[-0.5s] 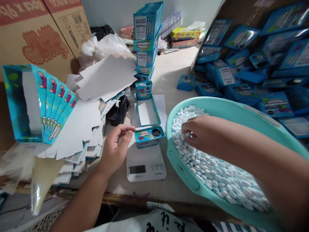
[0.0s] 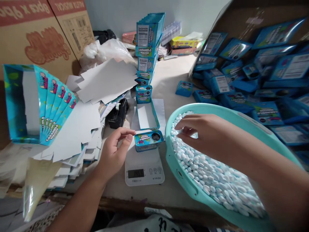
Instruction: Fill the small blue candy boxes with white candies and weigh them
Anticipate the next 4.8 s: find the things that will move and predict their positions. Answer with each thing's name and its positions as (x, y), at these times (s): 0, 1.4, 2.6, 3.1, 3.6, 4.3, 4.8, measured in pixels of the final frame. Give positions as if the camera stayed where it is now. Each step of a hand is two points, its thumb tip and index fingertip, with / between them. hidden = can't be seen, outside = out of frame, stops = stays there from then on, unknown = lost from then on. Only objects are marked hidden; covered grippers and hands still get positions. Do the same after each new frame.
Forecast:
left hand: (131, 134)/(134, 134) (132, 137)/(136, 135) (131, 133)/(134, 132) (130, 134)/(133, 133) (131, 135)/(134, 133) (132, 139)/(134, 134) (135, 140)/(136, 134)
right hand: (182, 130)/(177, 134) (163, 140)/(149, 140) (181, 137)/(186, 142) unknown

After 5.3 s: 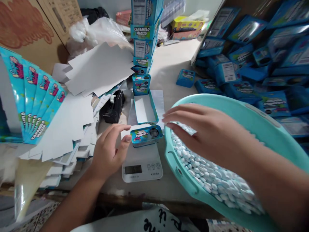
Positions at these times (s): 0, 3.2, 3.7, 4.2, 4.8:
small blue candy box: (146, 136) (144, 84) stops
small blue candy box: hidden hidden hidden (251, 85) (212, 122)
left hand: (129, 135)/(130, 129) (141, 87)/(139, 68) (155, 87)/(142, 60) (130, 150)/(115, 134) (241, 124)/(224, 116)

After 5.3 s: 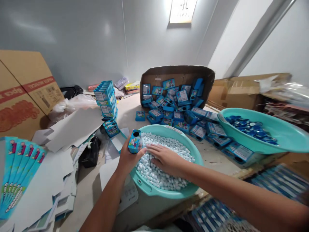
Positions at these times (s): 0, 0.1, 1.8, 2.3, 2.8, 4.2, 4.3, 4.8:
small blue candy box: (135, 141) (135, 141) (149, 145) stops
handful of white candies: hidden hidden hidden (164, 122) (160, 129) (160, 129) (160, 129) (157, 129)
left hand: (145, 147)/(139, 137) (145, 148)/(139, 135) (152, 153)/(148, 134) (153, 154)/(149, 137) stops

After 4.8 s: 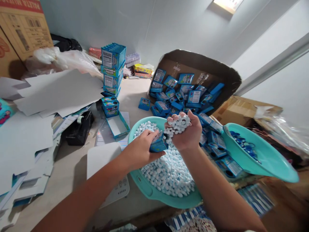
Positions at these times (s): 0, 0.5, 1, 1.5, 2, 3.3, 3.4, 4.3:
small blue candy box: (158, 142) (158, 143) (159, 143) (159, 143) (159, 143) (159, 142) (158, 142) (154, 136)
left hand: (166, 153)/(162, 132) (166, 153)/(160, 132) (166, 153)/(162, 131) (166, 152)/(163, 131) (165, 152)/(165, 129) (165, 152)/(161, 131) (165, 152)/(161, 131) (163, 144)/(159, 125)
right hand: (188, 109)/(184, 118) (188, 109)/(183, 119) (188, 108)/(183, 119) (189, 108)/(184, 120) (189, 107)/(183, 119) (184, 106)/(181, 121) (185, 106)/(181, 121) (160, 131)/(158, 128)

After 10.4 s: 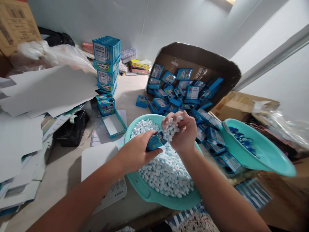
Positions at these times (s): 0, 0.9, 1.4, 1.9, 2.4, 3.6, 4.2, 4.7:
small blue candy box: (156, 141) (155, 140) (152, 138) (155, 140) (156, 141) (152, 132) (150, 131) (149, 132)
handful of white candies: (170, 130) (171, 132) (170, 131) (170, 134) (170, 134) (163, 127) hidden hidden
left hand: (163, 148)/(159, 134) (163, 149)/(159, 132) (162, 145)/(157, 131) (162, 149)/(159, 132) (163, 149)/(161, 133) (160, 141)/(156, 128) (158, 138)/(154, 126) (159, 138)/(155, 124)
right hand: (180, 108)/(179, 123) (183, 109)/(178, 128) (185, 111)/(177, 128) (183, 109)/(177, 128) (177, 111)/(170, 125) (181, 110)/(172, 116) (158, 118)/(158, 121) (156, 122)/(159, 128)

